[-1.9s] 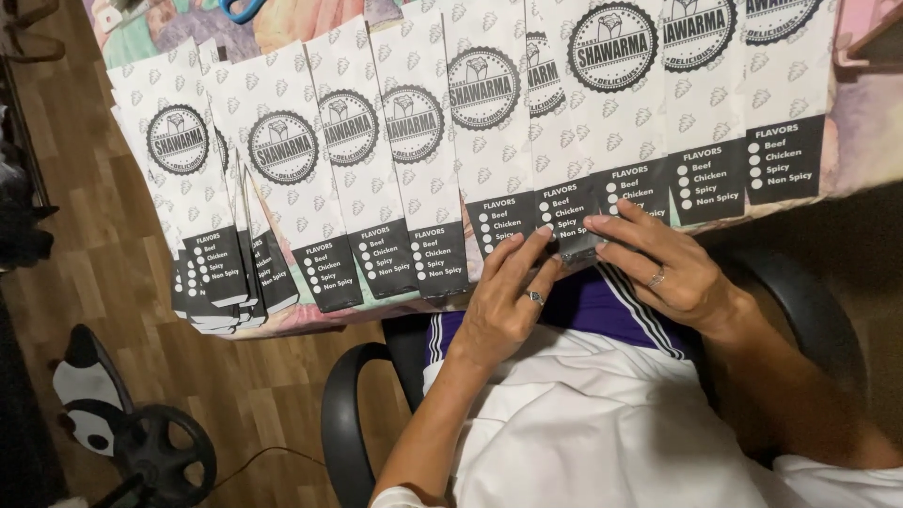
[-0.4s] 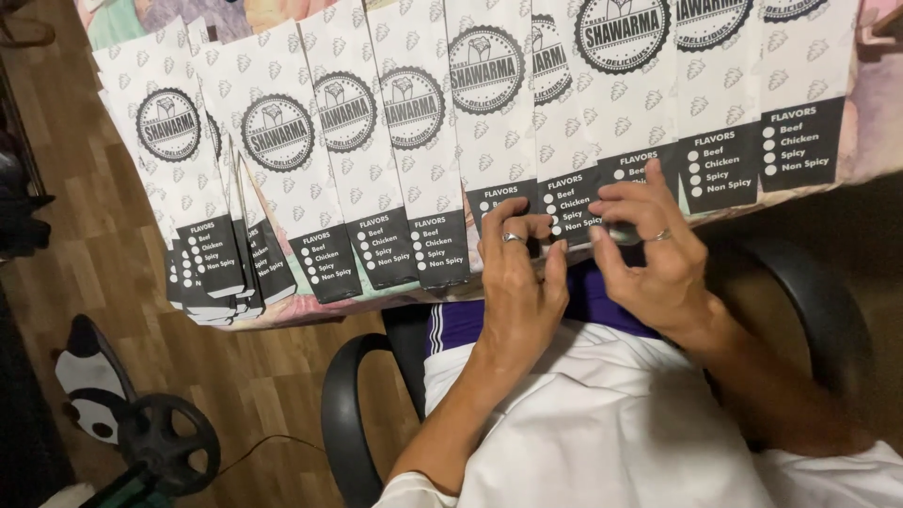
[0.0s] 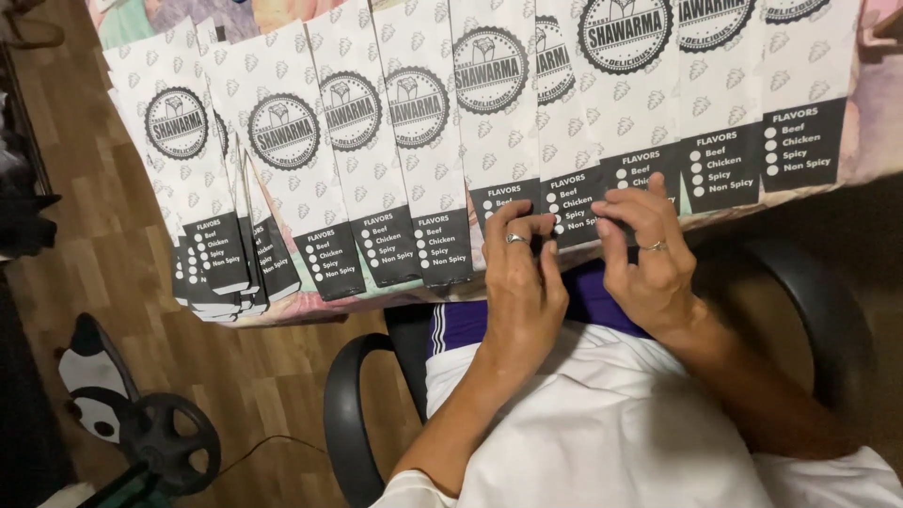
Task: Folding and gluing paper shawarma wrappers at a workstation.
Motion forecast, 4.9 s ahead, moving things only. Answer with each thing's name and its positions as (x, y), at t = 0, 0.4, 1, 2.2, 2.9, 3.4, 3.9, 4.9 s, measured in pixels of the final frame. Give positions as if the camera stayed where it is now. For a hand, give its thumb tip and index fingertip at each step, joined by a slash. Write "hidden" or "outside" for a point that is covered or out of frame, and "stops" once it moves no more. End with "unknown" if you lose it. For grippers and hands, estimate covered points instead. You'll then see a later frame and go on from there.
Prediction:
left hand: (554, 241)/(551, 236) (570, 237)/(547, 231) (526, 266)/(530, 258) (496, 257)/(489, 257) (486, 252)/(480, 250) (497, 252)/(479, 243) (459, 271)/(460, 259) (431, 279)/(424, 275)
right hand: (598, 217)/(603, 204) (602, 212)/(602, 207) (584, 229)/(587, 218) (528, 247)/(533, 251) (530, 237)/(533, 233) (529, 236)/(530, 230) (528, 234)/(521, 230) (464, 277)/(457, 271)

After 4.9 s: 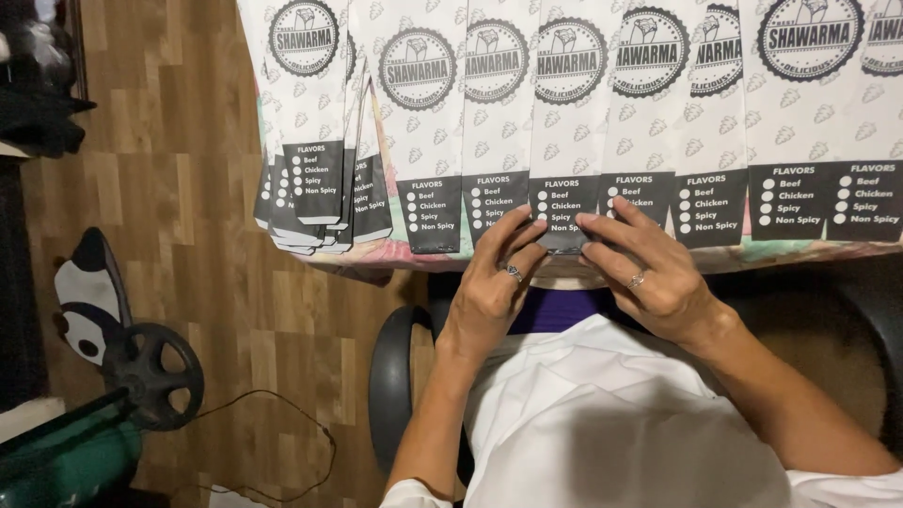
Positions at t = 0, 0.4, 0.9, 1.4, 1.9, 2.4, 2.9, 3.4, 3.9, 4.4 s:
left hand: (548, 250)/(544, 244) (548, 250)/(545, 245) (548, 239)/(534, 255) (529, 238)/(529, 248) (546, 238)/(534, 231) (505, 255)/(506, 246) (475, 256)/(468, 232) (475, 255)/(474, 251) (474, 243)/(474, 252) (475, 237)/(462, 245)
right hand: (585, 255)/(579, 247) (586, 245)/(586, 244) (580, 236)/(592, 248) (585, 227)/(584, 212) (569, 230)/(580, 212) (581, 234)/(571, 216) (504, 253)/(501, 239) (508, 250)/(511, 247) (506, 240)/(517, 245) (505, 240)/(523, 244)

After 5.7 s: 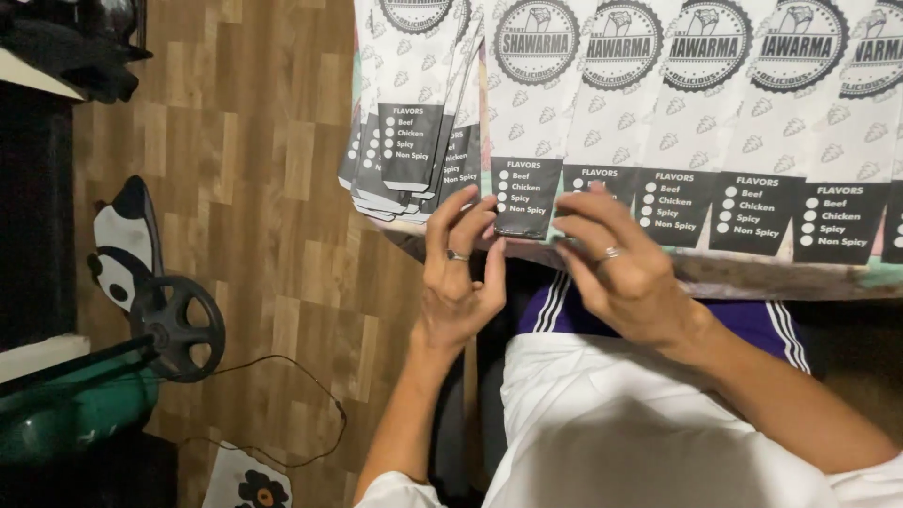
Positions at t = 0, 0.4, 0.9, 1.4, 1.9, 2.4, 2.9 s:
left hand: (506, 233)/(499, 218) (503, 232)/(500, 219) (501, 228)/(502, 225) (504, 222)/(487, 230) (513, 222)/(488, 212) (506, 217)/(474, 206) (509, 219)/(479, 207)
right hand: (558, 240)/(555, 224) (537, 237)/(537, 228) (541, 231)/(543, 233) (532, 221)/(544, 221) (535, 224)/(538, 210) (524, 222)/(539, 207) (557, 217)/(546, 207)

